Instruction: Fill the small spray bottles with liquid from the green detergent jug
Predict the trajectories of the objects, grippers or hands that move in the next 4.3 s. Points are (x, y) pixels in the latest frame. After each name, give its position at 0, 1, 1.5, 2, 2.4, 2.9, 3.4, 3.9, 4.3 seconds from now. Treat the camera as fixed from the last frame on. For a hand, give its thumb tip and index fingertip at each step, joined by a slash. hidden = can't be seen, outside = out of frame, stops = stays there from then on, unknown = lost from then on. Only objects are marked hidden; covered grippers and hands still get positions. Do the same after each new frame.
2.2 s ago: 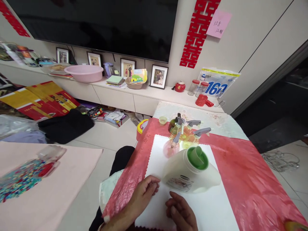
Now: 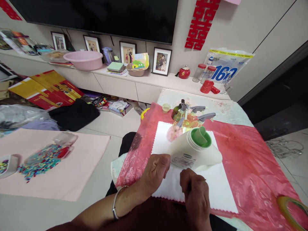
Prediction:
pale green detergent jug: (193, 151) (191, 154) (225, 147) (227, 143) stops
left hand: (165, 156)/(161, 176) (165, 152)/(172, 151) (173, 155)/(177, 155) (173, 148)/(176, 155) (184, 145)/(180, 165) (185, 138)/(181, 157) (182, 139)/(179, 158) stops
right hand: (196, 172)/(187, 194) (231, 156)/(214, 150) (268, 144)/(254, 146) (269, 168)/(262, 156) (200, 152)/(192, 167) (198, 146)/(192, 161) (195, 147)/(189, 161) stops

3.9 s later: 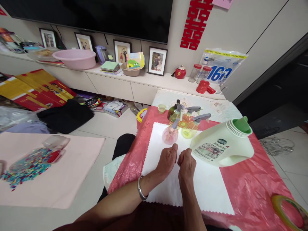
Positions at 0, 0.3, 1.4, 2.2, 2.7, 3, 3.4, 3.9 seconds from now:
pink translucent spray bottle: (170, 135) (170, 135) (170, 135) (169, 134) (169, 135) (169, 141) (168, 149) (167, 150)
grey trigger spray head with pink collar: (175, 125) (175, 125) (175, 125) (175, 125) (174, 127) (174, 134) (175, 143) (175, 144)
left hand: (177, 141)/(174, 161) (177, 142)/(174, 161) (177, 143)/(173, 161) (175, 141)/(162, 123) (175, 144)/(165, 126) unknown
right hand: (190, 149)/(184, 163) (189, 149)/(184, 163) (186, 148)/(181, 163) (185, 150)/(178, 161) (185, 151)/(179, 162) (184, 151)/(179, 161) (184, 150)/(182, 152) (171, 145)/(174, 142)

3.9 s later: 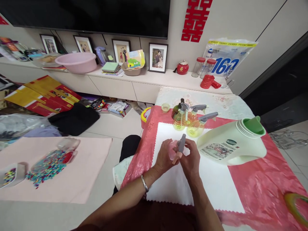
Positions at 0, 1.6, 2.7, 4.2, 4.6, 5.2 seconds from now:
grey trigger spray head with pink collar: (181, 145) (195, 139) (167, 133) stops
pale green detergent jug: (231, 144) (231, 144) (231, 144) (263, 152) (262, 161) (253, 161)
right hand: (177, 146)/(180, 143) (187, 141)/(186, 134) (173, 130)/(176, 132) (289, 159)/(292, 153) (294, 162)/(288, 154) (272, 158)/(264, 147)

